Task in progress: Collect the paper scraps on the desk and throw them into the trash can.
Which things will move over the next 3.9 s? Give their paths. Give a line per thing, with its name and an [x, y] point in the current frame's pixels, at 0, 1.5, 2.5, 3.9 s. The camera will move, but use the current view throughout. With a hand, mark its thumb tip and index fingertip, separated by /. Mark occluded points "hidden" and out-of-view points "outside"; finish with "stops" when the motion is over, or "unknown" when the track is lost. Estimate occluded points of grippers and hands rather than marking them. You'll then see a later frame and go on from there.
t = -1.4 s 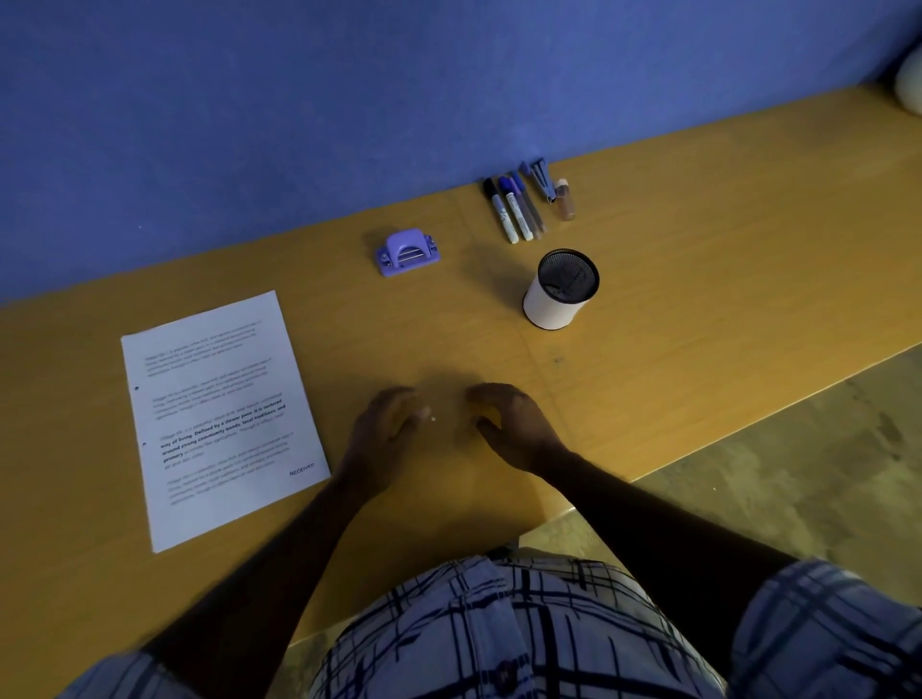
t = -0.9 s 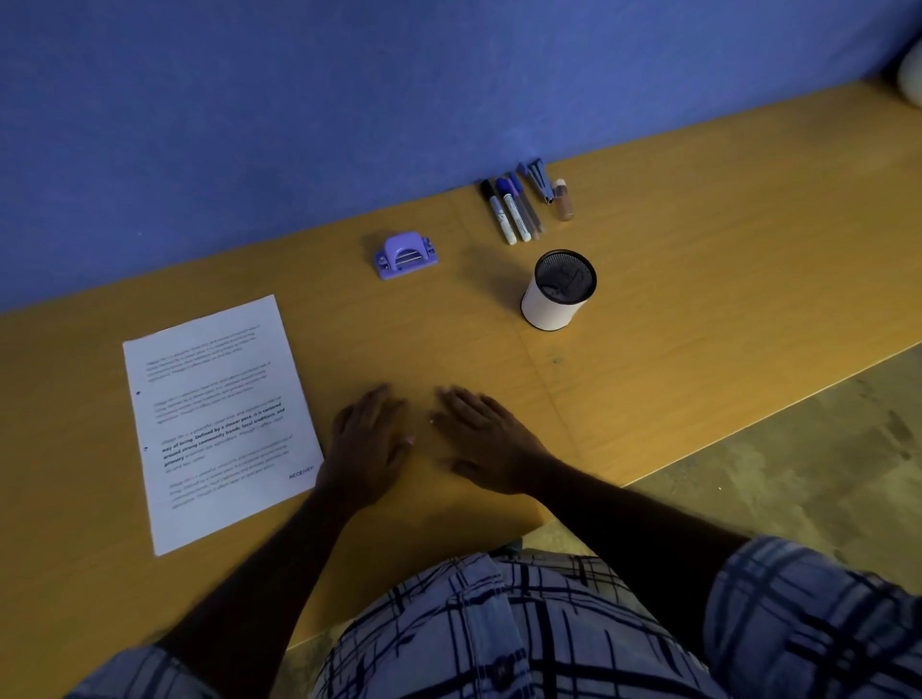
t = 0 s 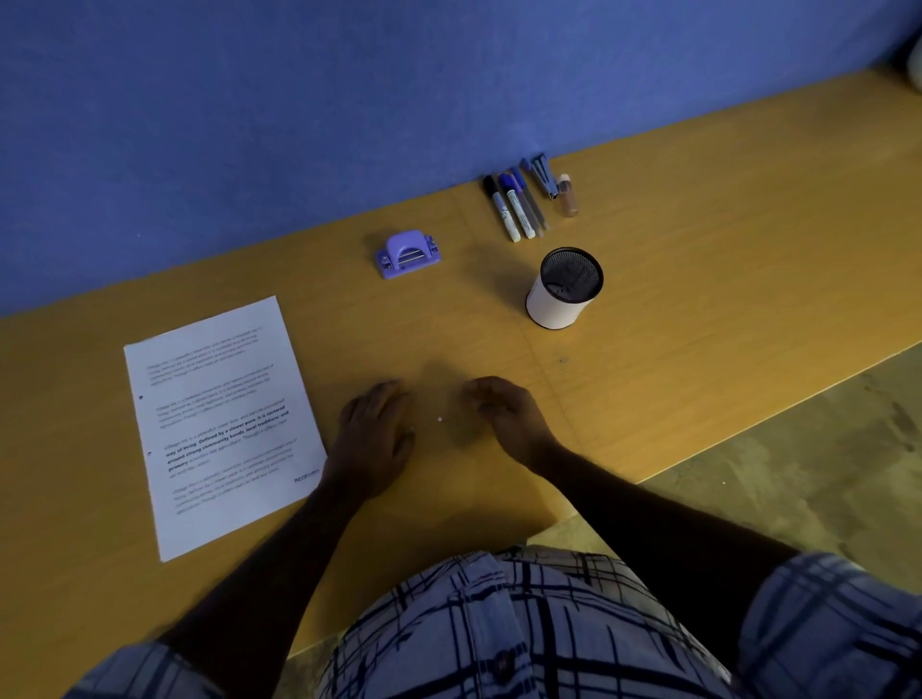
left hand: [410, 429]/[405, 397] [538, 276]/[559, 270] [468, 366]/[458, 355] [473, 367]/[465, 357]
right hand: [481, 407]/[463, 391] [583, 294]/[574, 270] [517, 381]/[519, 376] [527, 380]/[520, 368]

